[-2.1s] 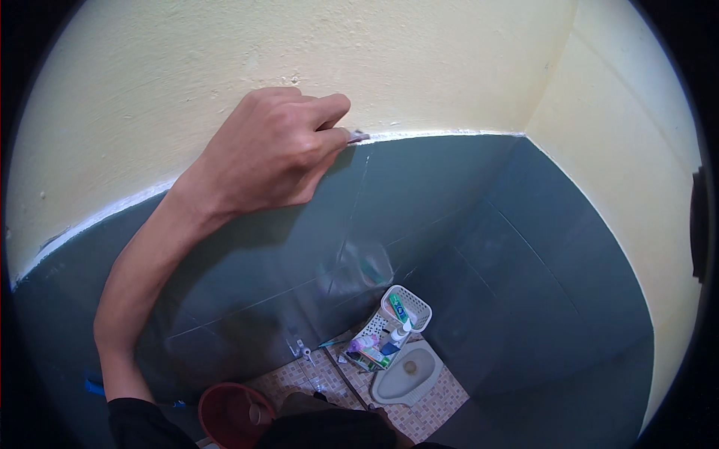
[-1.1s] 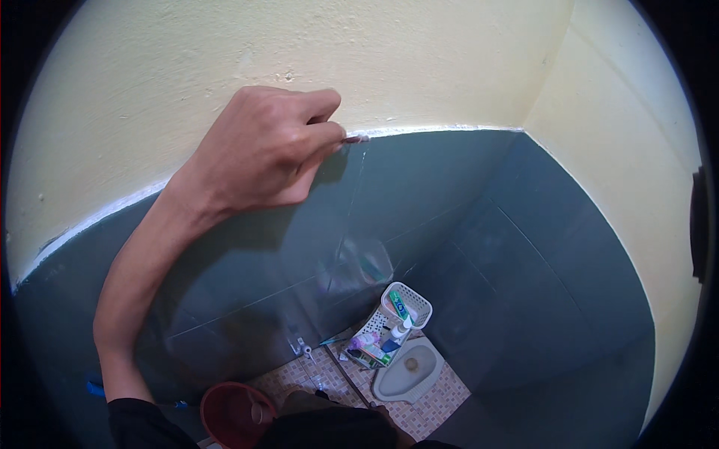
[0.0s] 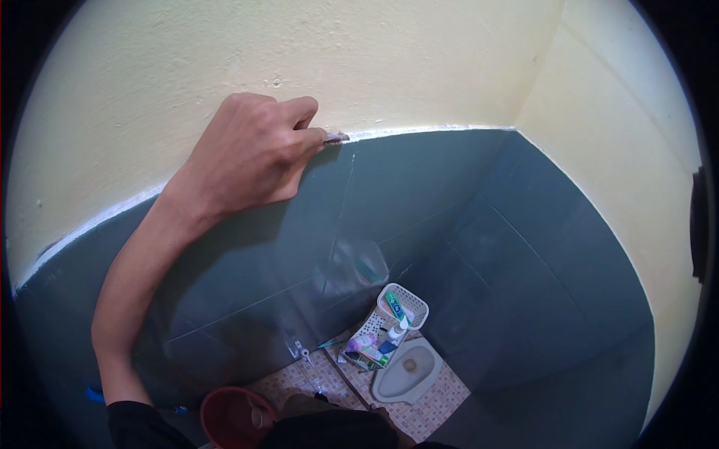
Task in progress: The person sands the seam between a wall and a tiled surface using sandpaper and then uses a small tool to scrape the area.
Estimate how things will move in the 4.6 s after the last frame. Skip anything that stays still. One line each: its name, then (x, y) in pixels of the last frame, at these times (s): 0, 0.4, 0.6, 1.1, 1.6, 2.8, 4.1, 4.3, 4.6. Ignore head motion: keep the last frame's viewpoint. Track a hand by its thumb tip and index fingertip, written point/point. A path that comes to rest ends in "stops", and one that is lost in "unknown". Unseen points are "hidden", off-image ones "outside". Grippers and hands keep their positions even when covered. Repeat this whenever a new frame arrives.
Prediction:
left hand: (304, 148)/(301, 146) (309, 144)/(321, 138) (305, 148)/(321, 143) (305, 146)/(319, 143) (307, 150)/(317, 147) (304, 149)/(322, 146) (314, 147)/(333, 139) stops

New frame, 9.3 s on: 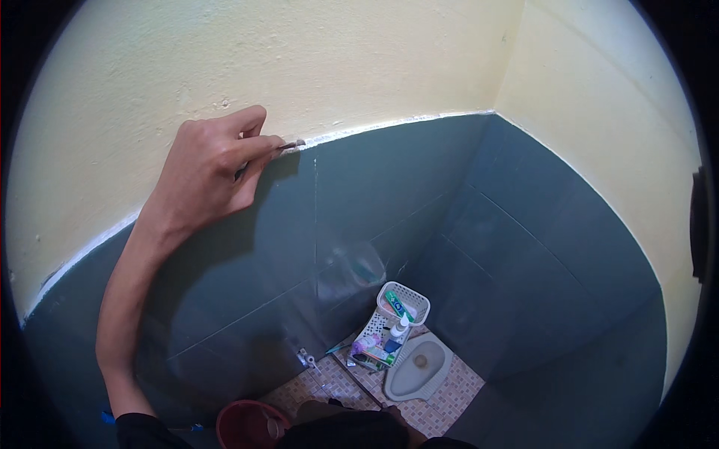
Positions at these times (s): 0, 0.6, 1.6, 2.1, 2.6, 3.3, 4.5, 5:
small folded piece of sandpaper: (289, 145) (286, 151) (291, 153) (289, 152) (287, 151) (296, 158) (290, 147) (293, 154)

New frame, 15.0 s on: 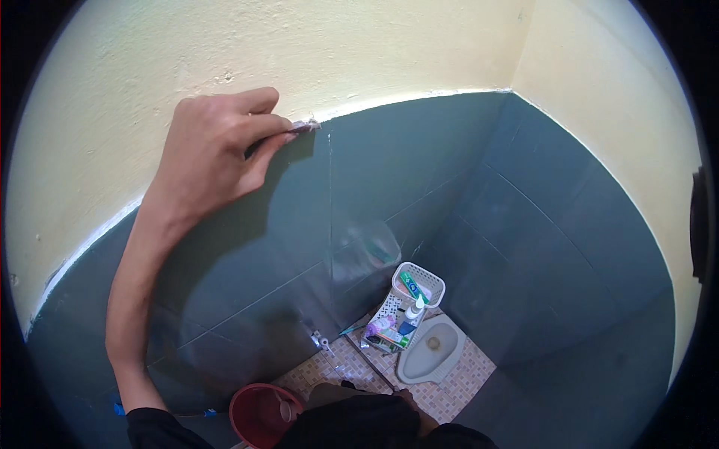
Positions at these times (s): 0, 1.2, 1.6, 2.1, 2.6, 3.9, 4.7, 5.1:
small folded piece of sandpaper: (301, 127) (318, 122) (311, 128) (307, 122) (306, 121) (300, 126) (303, 119) (284, 129)
left hand: (285, 129)/(295, 116) (284, 127)/(302, 117) (276, 128)/(301, 121) (280, 133)/(303, 120) (278, 135)/(294, 121) (282, 141)/(298, 127) (279, 124)/(300, 112) (264, 136)/(279, 123)

